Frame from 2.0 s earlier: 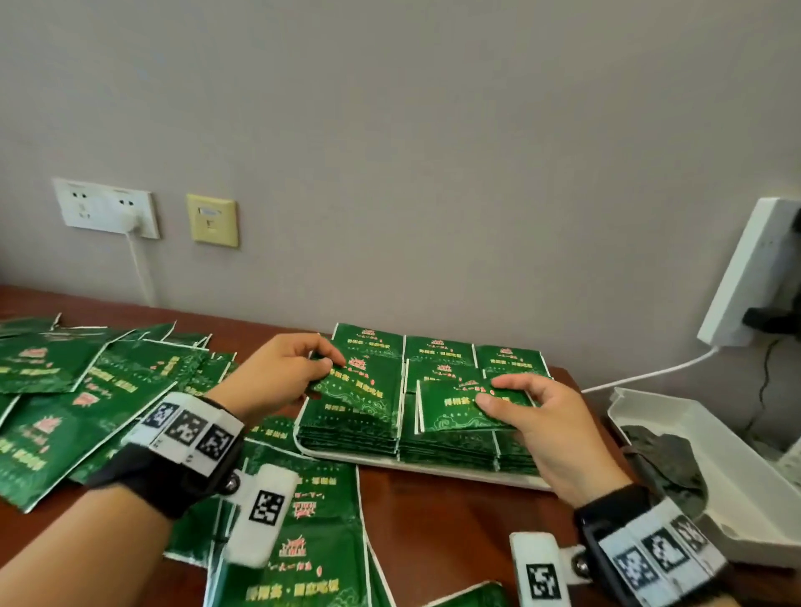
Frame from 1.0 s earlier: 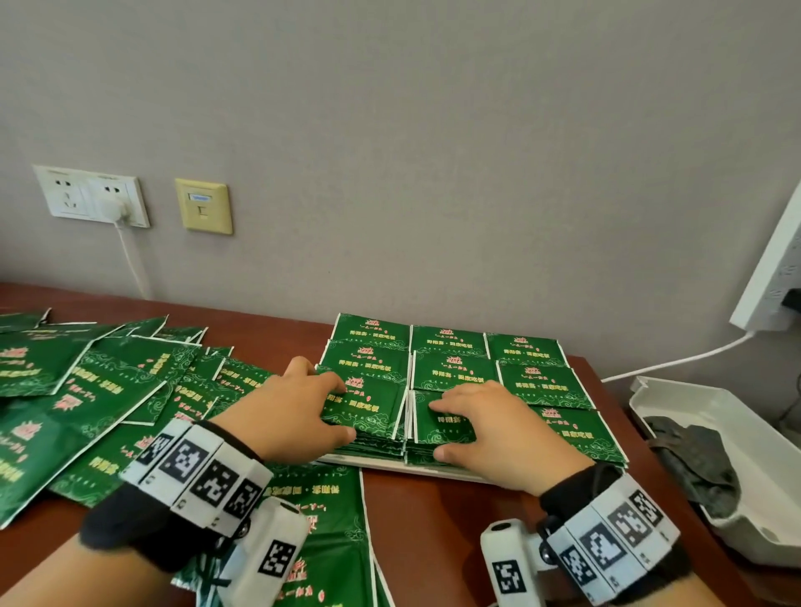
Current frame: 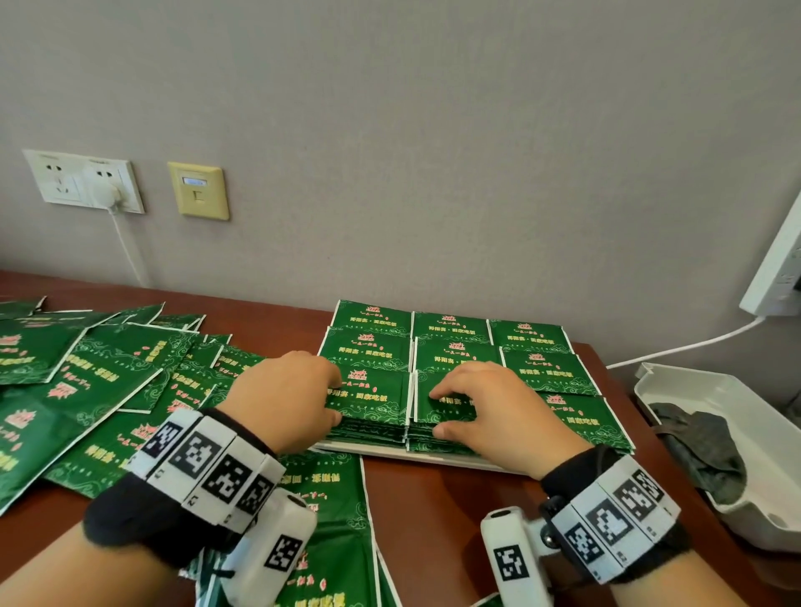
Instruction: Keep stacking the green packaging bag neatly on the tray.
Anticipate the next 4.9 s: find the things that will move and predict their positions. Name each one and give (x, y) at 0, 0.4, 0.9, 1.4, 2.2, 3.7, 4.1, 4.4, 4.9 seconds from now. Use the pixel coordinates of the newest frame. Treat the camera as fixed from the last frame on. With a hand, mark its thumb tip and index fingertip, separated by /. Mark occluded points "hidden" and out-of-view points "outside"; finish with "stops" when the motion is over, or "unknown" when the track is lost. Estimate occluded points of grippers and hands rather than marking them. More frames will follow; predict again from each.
green packaging bag: (444, 400) (465, 401) stops
green packaging bag: (328, 532) (328, 532) (306, 529) (303, 517) (310, 503) (381, 431) (486, 319) (522, 327) (518, 334)
green packaging bag: outside outside outside outside (462, 567) (547, 378) (593, 385) (572, 404) (568, 411)
left hand: (348, 410)/(347, 378) (339, 476)/(323, 451) (287, 566)/(307, 457) (299, 543)/(300, 448) (278, 566)/(337, 438) (381, 405)/(376, 355) (471, 309)/(474, 290) (517, 312)/(520, 294) (514, 325)/(513, 310)
right hand: (427, 426)/(425, 388) (438, 541)/(431, 482) outside outside (492, 577)/(492, 555) (573, 372)/(586, 362) (620, 380)/(627, 365) (599, 404)/(613, 397) (595, 401)/(612, 398)

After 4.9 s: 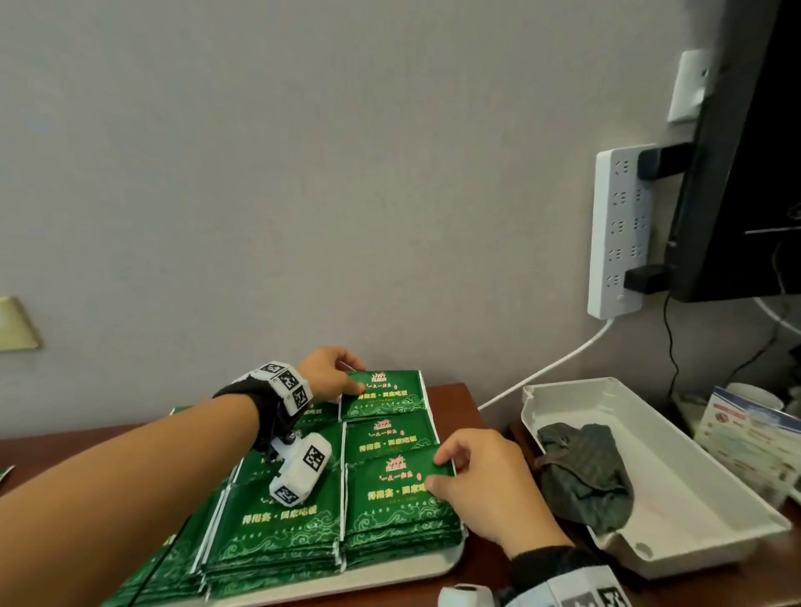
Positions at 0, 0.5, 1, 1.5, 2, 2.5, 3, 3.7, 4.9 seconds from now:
green packaging bag: (397, 491) (394, 494) (372, 506) stops
left hand: (364, 390)/(362, 373) (393, 403)/(394, 378) (363, 418)/(366, 406) outside outside outside outside outside outside
right hand: (423, 471)/(437, 464) (397, 537)/(431, 478) (325, 490)/(361, 461) outside outside outside outside outside outside/(208, 588)

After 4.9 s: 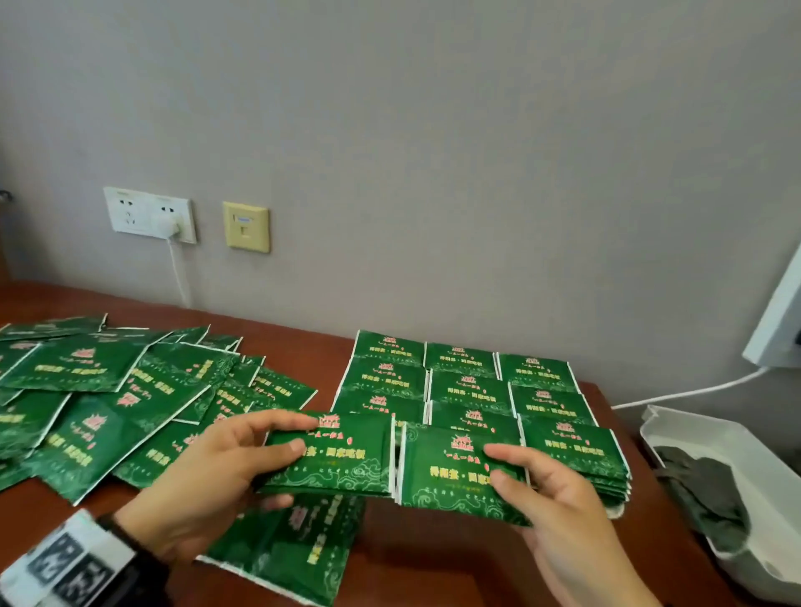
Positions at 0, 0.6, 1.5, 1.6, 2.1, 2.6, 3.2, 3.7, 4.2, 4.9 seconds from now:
green packaging bag: (325, 453) (394, 335) (403, 348) (400, 345) (389, 344) stops
green packaging bag: (461, 471) (465, 336) (450, 353) (448, 352) (464, 357) stops
green packaging bag: hidden hidden hidden hidden (294, 437) (280, 459) (275, 466) (260, 479) (248, 446) (271, 462)
green packaging bag: (290, 544) (290, 544) (290, 544) (290, 544) (290, 544) (291, 580) outside outside (356, 500) (355, 480)
left hand: (304, 458)/(321, 436) (377, 329)/(381, 323) (396, 351)/(381, 330) (396, 348)/(376, 326) (302, 478)/(300, 440) (279, 500)/(283, 445) (251, 492)/(273, 452) (205, 511)/(261, 459) (255, 447)/(241, 440) (291, 448)/(295, 411)
right hand: (487, 481)/(480, 457) (478, 333)/(484, 327) (441, 365)/(448, 355) (439, 363)/(445, 346) (330, 482)/(339, 480) outside/(359, 513) (315, 569)/(330, 540) outside/(337, 579) (391, 447)/(413, 460) (377, 482)/(386, 438)

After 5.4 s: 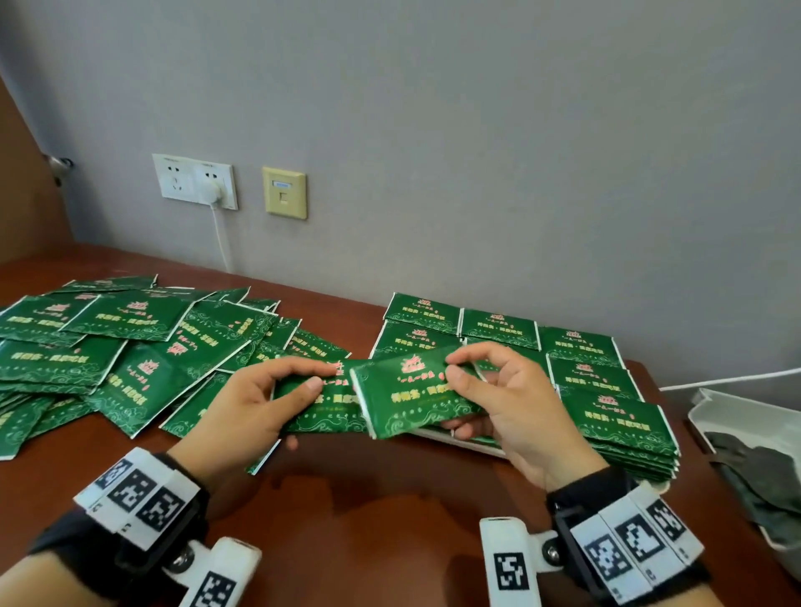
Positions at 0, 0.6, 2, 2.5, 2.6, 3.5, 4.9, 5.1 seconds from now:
green packaging bag: (319, 398) (422, 324) (421, 342) stops
green packaging bag: (417, 392) (521, 346) (494, 351) (505, 357) stops
green packaging bag: hidden hidden hidden hidden hidden (220, 506) outside (327, 572)
green packaging bag: hidden hidden hidden hidden hidden hidden (465, 493) (535, 527)
green packaging bag: hidden hidden hidden hidden hidden (279, 437) outside outside
left hand: (318, 385)/(337, 371) (407, 320)/(416, 308) (408, 348)/(409, 331) (272, 397)/(268, 369) (225, 413)/(217, 365) (253, 502)/(267, 474) outside (376, 501)/(385, 492)
right hand: (449, 374)/(448, 361) (543, 352)/(546, 337) (487, 345)/(490, 336) (339, 417)/(344, 398) (262, 460)/(281, 420) (280, 464)/(290, 441) (439, 562)/(448, 504) (483, 559)/(499, 502)

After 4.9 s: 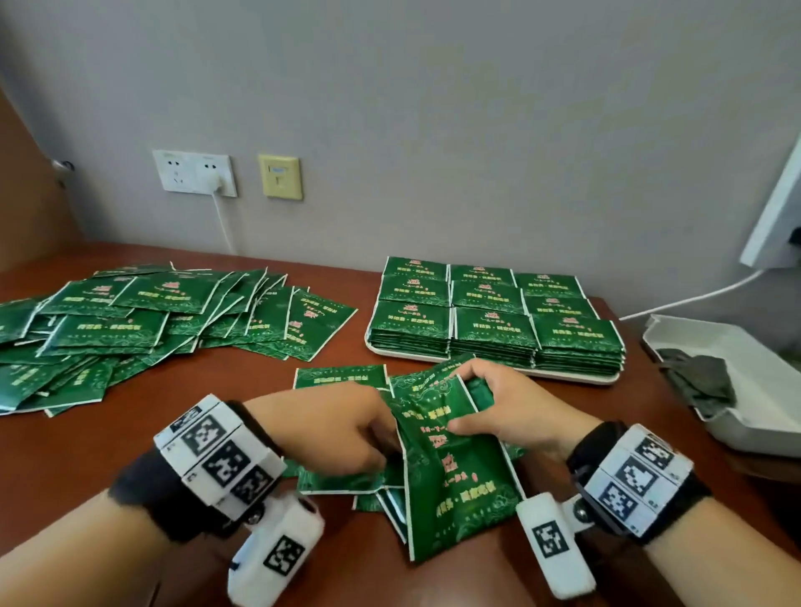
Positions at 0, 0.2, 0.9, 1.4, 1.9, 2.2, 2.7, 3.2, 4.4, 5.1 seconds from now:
green packaging bag: (350, 469) (367, 445) (362, 437) (372, 376) (400, 387) (406, 400) (421, 374) (494, 244) (547, 283) (556, 284)
green packaging bag: (463, 382) (515, 401) (536, 403) (530, 374) (519, 418) (507, 423) (518, 372) (579, 263) (556, 306) (553, 307)
green packaging bag: (453, 463) (469, 466) (487, 476) stops
left hand: (380, 460)/(391, 461) (398, 395)/(404, 388) (379, 395)/(362, 394) (365, 315)/(361, 334) (386, 340)/(386, 345) (401, 385)/(389, 341) (404, 359)/(416, 351) (481, 239)/(484, 215) (546, 276)/(544, 265) (555, 284)/(552, 273)
right hand: (449, 429)/(451, 393) (480, 426)/(489, 390) (539, 391)/(558, 347) (562, 354)/(557, 338) (530, 369)/(536, 359) (508, 427)/(525, 379) (533, 361)/(536, 353) (598, 272)/(607, 257) (579, 298)/(588, 294) (574, 301)/(582, 293)

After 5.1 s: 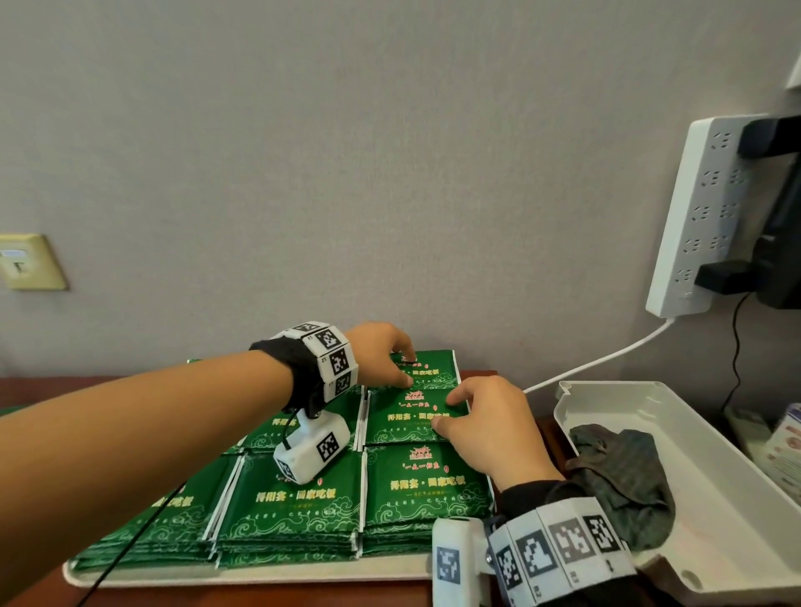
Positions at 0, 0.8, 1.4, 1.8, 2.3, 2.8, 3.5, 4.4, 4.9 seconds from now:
green packaging bag: (425, 369) (396, 384) (363, 402) (363, 402) (363, 402) (363, 402) (363, 402) hidden hidden
green packaging bag: (411, 415) (395, 430) (379, 445) (379, 445) (379, 445) (379, 445) (379, 445) hidden hidden
green packaging bag: outside outside outside outside outside outside outside (174, 423) (179, 423)
green packaging bag: outside outside outside outside outside outside outside (211, 357) (202, 369)
left hand: (414, 378)/(416, 357) (226, 572)/(226, 564) outside outside outside outside outside (149, 416)/(153, 396) (157, 438)/(162, 390)
right hand: (431, 410)/(447, 391) (230, 507)/(256, 464) outside outside outside outside outside (248, 347)/(250, 332) (235, 357)/(254, 341)

